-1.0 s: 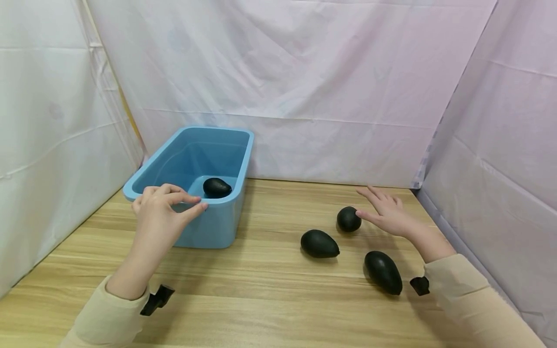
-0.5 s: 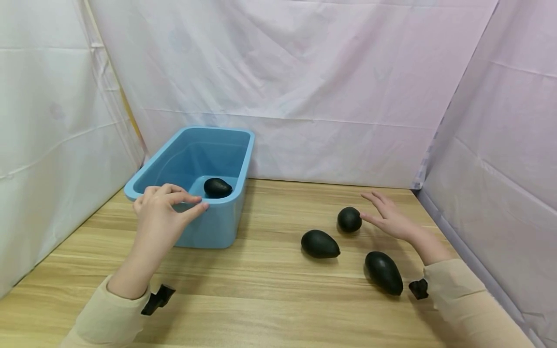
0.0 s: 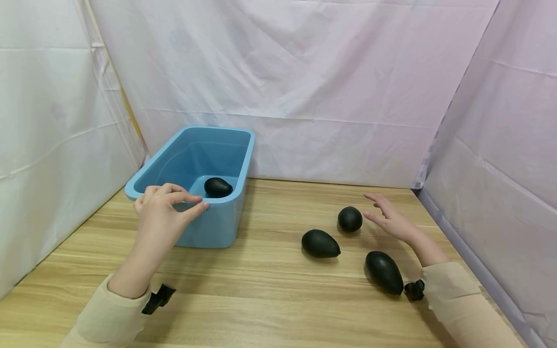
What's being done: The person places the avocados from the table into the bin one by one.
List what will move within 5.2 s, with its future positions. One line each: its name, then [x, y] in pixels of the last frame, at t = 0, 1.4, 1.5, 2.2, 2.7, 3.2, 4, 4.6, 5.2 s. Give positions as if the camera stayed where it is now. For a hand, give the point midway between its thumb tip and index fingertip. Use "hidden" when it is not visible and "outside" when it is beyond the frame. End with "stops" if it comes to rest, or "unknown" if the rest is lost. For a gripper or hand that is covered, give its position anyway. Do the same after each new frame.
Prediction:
dark avocado: [350, 219] [350, 219] [350, 219] [350, 219] [350, 219] [350, 219] [355, 218] [361, 213] [359, 209]
right hand: [367, 204] [361, 213] [360, 213] [354, 215] [353, 215] [352, 217] [357, 214] [364, 210] [362, 206]

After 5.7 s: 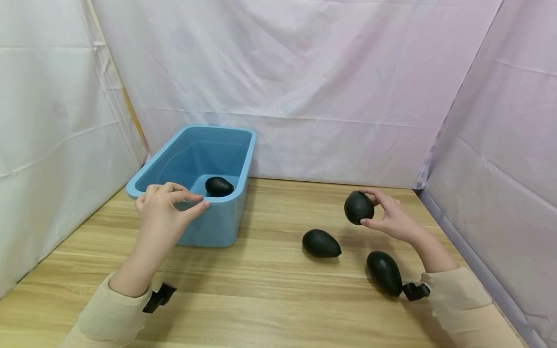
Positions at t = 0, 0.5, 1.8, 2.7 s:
dark avocado: [359, 208] [356, 206] [320, 185] [291, 170]
right hand: [362, 207] [360, 205] [324, 185] [294, 168]

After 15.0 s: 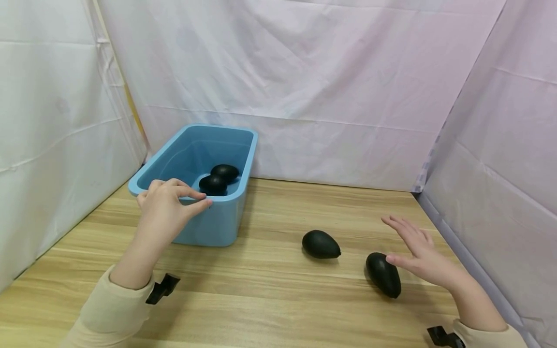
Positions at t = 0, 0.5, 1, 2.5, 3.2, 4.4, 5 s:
right hand: [389, 240] [391, 246] [388, 251] [386, 259] [384, 266] stops

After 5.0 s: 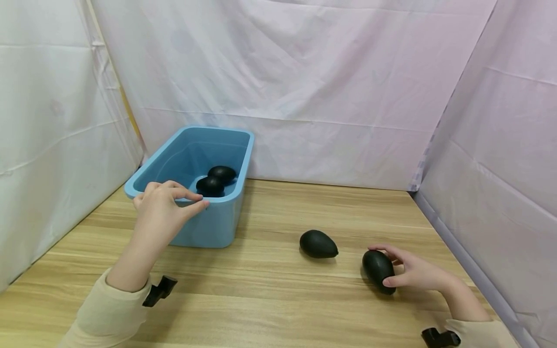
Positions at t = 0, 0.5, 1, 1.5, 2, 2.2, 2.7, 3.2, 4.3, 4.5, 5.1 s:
dark avocado: [379, 271] [378, 270] [377, 267] [374, 262] [373, 259] [372, 257] [366, 249] [364, 244] [356, 225] [354, 223] [346, 217]
right hand: [380, 265] [378, 263] [376, 261] [375, 258] [373, 254] [373, 253] [368, 245] [365, 241] [357, 221] [354, 219] [347, 212]

